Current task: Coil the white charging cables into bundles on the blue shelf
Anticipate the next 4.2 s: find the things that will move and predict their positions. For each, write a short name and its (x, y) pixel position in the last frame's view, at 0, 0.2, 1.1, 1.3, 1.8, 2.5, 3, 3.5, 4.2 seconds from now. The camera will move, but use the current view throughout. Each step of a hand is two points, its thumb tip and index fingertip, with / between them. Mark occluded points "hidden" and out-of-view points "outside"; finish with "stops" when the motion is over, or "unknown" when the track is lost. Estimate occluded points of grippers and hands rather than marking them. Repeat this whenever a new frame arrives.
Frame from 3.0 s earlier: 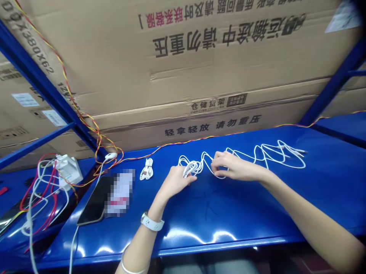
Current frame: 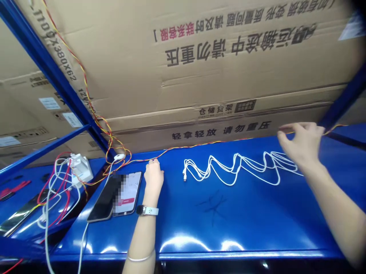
white charging cable: (152, 161) (151, 162) (204, 175) (202, 176) (203, 182) (191, 169) (200, 183) (188, 175) (199, 181)
left hand: (161, 171)/(159, 164) (157, 171)/(157, 161) (205, 181)/(203, 170) (204, 180)/(203, 169) (211, 185)/(209, 171) (203, 174)/(200, 174) (202, 185)/(209, 190) (188, 160)/(192, 160) (197, 163)/(205, 162)

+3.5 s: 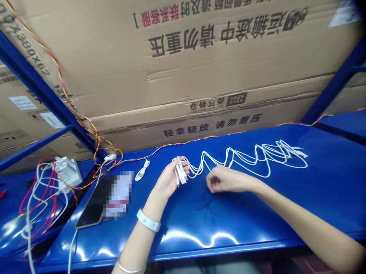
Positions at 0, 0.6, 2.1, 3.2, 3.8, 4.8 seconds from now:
white charging cable: (181, 173) (192, 178) (236, 158) hidden hidden hidden
white charging cable: (142, 170) (142, 170) (142, 163) (195, 170) (198, 175) (186, 166)
left hand: (180, 157)/(184, 157) (189, 160)/(197, 158) (150, 168)/(149, 159) (200, 178)/(200, 167) (201, 182)/(201, 176) (190, 166)/(196, 161)
right hand: (214, 190)/(212, 193) (195, 176)/(199, 177) (281, 131)/(286, 127) (197, 176)/(195, 175) (199, 176)/(197, 174) (205, 165)/(205, 169)

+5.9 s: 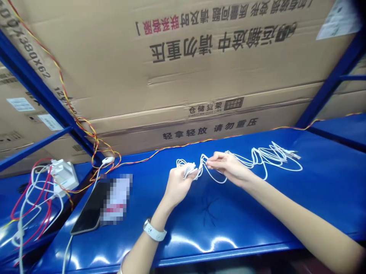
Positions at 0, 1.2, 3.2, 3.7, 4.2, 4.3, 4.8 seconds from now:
white charging cable: (189, 170) (194, 170) (245, 154) (235, 161) (235, 160) (234, 160) (227, 160)
left hand: (197, 170)/(192, 180) (188, 161)/(199, 162) (177, 161)/(177, 160) (177, 168)/(177, 167) (177, 172)/(176, 162) (173, 171)/(174, 163) (172, 170)/(171, 165)
right hand: (208, 164)/(214, 163) (193, 178)/(193, 178) unknown

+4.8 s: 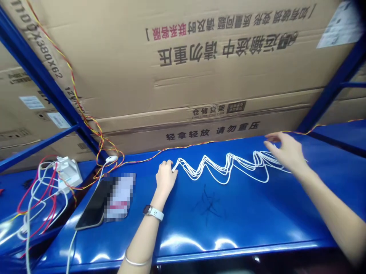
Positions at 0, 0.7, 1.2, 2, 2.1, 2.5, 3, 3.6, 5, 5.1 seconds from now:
white charging cable: (230, 161) (227, 161) (228, 159) (197, 173) (193, 175) (192, 174) (192, 172) (203, 177) stops
left hand: (175, 170)/(174, 165) (178, 161)/(182, 163) (190, 168)/(190, 166) (194, 166)/(196, 166) (194, 165)/(194, 165) (193, 165)/(192, 166) (182, 157)/(189, 167) (216, 180)/(214, 170) (212, 171)/(210, 164) (214, 175)/(208, 157)
right hand: (266, 142)/(267, 139) (204, 171)/(200, 170) (210, 165)/(202, 164) (203, 183)/(189, 181) (205, 175)/(199, 173) (213, 180)/(213, 183) (203, 182)/(204, 184) (207, 171)/(206, 173) (220, 167)/(223, 167) (211, 164)/(215, 166)

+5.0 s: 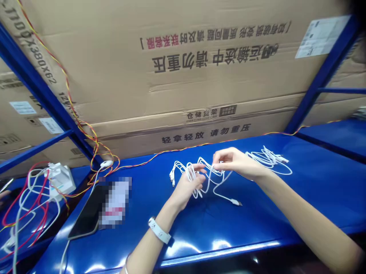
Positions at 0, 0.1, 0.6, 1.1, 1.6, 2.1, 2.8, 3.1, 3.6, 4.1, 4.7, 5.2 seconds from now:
white charging cable: (196, 180) (196, 180) (167, 174) (146, 169) (134, 168) (163, 170) (186, 183) (190, 174) (195, 170) (181, 164) (183, 166) (190, 169)
black twist tie: hidden hidden hidden hidden hidden hidden hidden hidden hidden (199, 188) (200, 170) (195, 176)
left hand: (206, 173)/(205, 166) (208, 176)/(202, 159) (155, 155)/(165, 146) (130, 153)/(142, 161) (117, 154)/(129, 161) (169, 155)/(174, 164) (200, 180)/(194, 187) (197, 180)/(194, 184) (199, 178)/(199, 172) (186, 165)/(185, 173) (189, 166)/(187, 174) (194, 168)/(194, 177)
right hand: (214, 168)/(216, 168) (205, 166)/(208, 167) (151, 159)/(164, 165) (163, 170)/(159, 160) (170, 191)/(170, 185) (185, 185)/(183, 191) (193, 175)/(187, 176) (196, 169)/(194, 171) (192, 166)/(193, 170) (201, 188)/(199, 189) (201, 169)/(201, 171) (196, 175)/(196, 177)

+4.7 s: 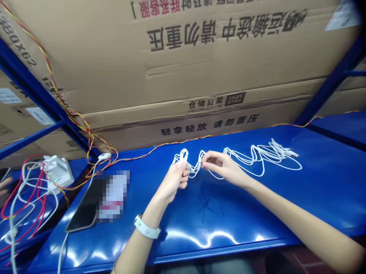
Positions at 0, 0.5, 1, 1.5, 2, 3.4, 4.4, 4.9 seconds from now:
white charging cable: (183, 161) (191, 164) (201, 169) (197, 164) (197, 163) (197, 174) (194, 164) (201, 169)
black twist tie: (202, 164) (196, 171) (207, 167) (201, 168) (200, 168) (199, 174) (195, 169) (201, 172)
left hand: (190, 161)/(187, 169) (195, 163)/(195, 172) (205, 172)/(202, 183) (203, 169)/(198, 178) (198, 167)/(196, 172) (197, 178)/(194, 177) (196, 166)/(198, 175) (203, 170)/(206, 180)
right hand: (203, 164)/(202, 165) (197, 170)/(197, 172) (208, 159)/(205, 166) (203, 170)/(202, 175) (202, 172)/(204, 177) (201, 178)/(203, 181) (205, 164)/(204, 171) (203, 174)/(202, 170)

